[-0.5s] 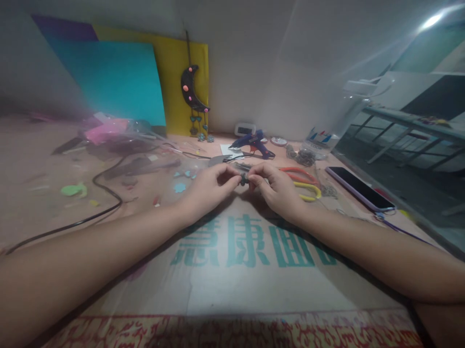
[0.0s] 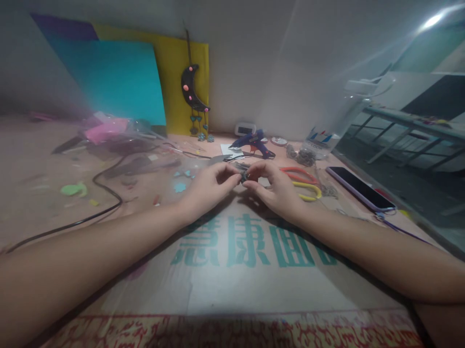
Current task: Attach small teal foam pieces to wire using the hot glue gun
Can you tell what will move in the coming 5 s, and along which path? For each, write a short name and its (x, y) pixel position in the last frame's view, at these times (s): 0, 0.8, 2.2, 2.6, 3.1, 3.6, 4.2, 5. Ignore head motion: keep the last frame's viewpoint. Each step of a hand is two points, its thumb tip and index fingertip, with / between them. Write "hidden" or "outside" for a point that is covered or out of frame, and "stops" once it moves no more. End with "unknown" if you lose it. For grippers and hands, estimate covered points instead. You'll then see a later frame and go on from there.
left hand: (241, 176)/(241, 180) (241, 177)/(241, 180) (239, 172)/(235, 175) (239, 172)/(235, 175) (243, 179)/(242, 182) (239, 174)/(238, 178) (237, 171)/(237, 175) (236, 169)/(234, 173)

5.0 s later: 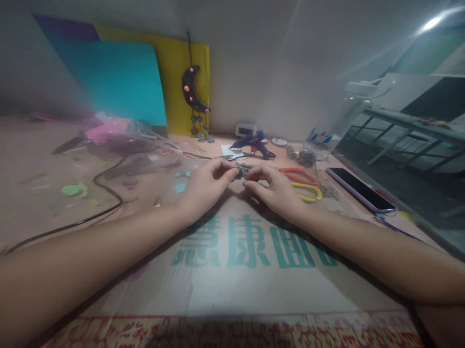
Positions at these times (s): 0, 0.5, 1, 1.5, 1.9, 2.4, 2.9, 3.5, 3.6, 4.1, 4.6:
small teal foam piece with wire: (242, 173) (243, 174) (242, 171) (245, 182) (245, 182) (244, 178) (244, 174) (243, 173) (243, 173) (247, 182) (246, 183)
left hand: (237, 170)/(235, 173) (237, 170)/(236, 174) (237, 170)/(236, 173) (243, 179)/(244, 183) (244, 181)/(244, 185) (240, 174)/(241, 177) (239, 172)/(236, 176) (238, 172)/(236, 175) (238, 172)/(236, 175) (243, 181)/(245, 184) (244, 181)/(245, 184)
right hand: (244, 184)/(247, 178) (251, 178)/(249, 188) (244, 183)/(246, 177) (248, 177)/(248, 181) (250, 175)/(250, 182) (242, 190)/(246, 173) (245, 181)/(248, 185) (244, 184)/(246, 188) (244, 184)/(246, 188) (249, 175)/(246, 178) (248, 176)/(249, 181)

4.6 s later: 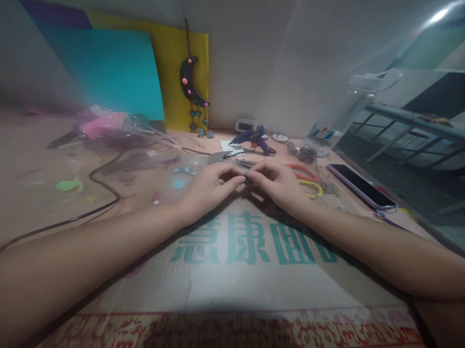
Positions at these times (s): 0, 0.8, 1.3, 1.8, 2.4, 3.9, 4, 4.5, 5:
small teal foam piece with wire: (246, 179) (244, 176) (244, 176) (244, 172) (251, 176) (245, 172) (245, 173) (241, 167) (242, 166)
left hand: (244, 177)/(245, 181) (242, 171)/(240, 178) (243, 170)/(240, 179) (238, 161)/(243, 174) (232, 159)/(228, 175) (244, 175)/(243, 175) (244, 176)/(242, 175) (239, 168)/(233, 170) (240, 169)/(234, 171)

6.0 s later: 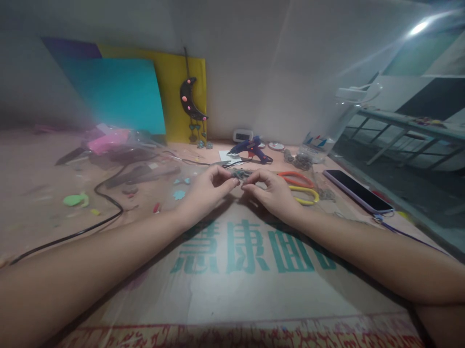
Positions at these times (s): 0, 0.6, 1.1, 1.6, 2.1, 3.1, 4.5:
small teal foam piece with wire: (240, 176) (240, 176) (239, 179) (241, 184) (241, 184) (240, 186) (241, 178)
left hand: (239, 181)/(231, 181) (240, 180)/(232, 182) (243, 187)/(245, 182) (241, 181)/(242, 187) (241, 183)/(241, 190) (238, 186)/(238, 192) (234, 180)/(236, 175)
right hand: (243, 185)/(246, 187) (245, 184)/(241, 194) (245, 185)/(247, 198) (246, 183)/(248, 196) (242, 186)/(242, 185) (242, 188)/(244, 194) (246, 182)/(244, 189)

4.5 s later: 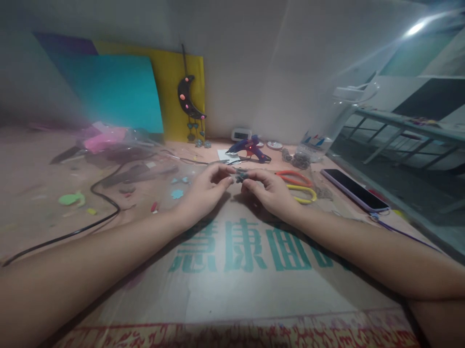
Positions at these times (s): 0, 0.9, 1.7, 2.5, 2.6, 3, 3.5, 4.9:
left hand: (233, 179)/(234, 174) (225, 178)/(229, 175) (237, 184)/(236, 188) (234, 180)/(231, 181) (234, 180)/(231, 181) (236, 184)/(232, 187) (236, 180)/(233, 186) (233, 174)/(230, 184)
right hand: (245, 181)/(243, 188) (243, 182)/(243, 190) (242, 181)/(239, 178) (242, 183)/(243, 181) (245, 177)/(246, 181) (248, 174)/(249, 178) (243, 180)/(241, 183) (245, 178)/(246, 184)

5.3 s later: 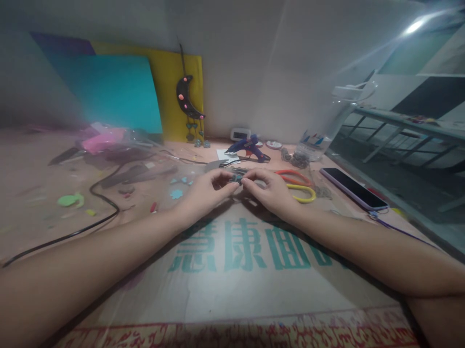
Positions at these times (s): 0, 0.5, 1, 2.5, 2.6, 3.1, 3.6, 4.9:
dark blue hot glue gun: (247, 146) (247, 146) (247, 144) (277, 184) stops
right hand: (243, 180)/(243, 185) (256, 157)/(259, 163) (251, 156)/(252, 150) (269, 192)/(273, 179) (270, 192)/(274, 180) (264, 192)/(273, 189) (265, 192)/(276, 195) (265, 190)/(272, 190)

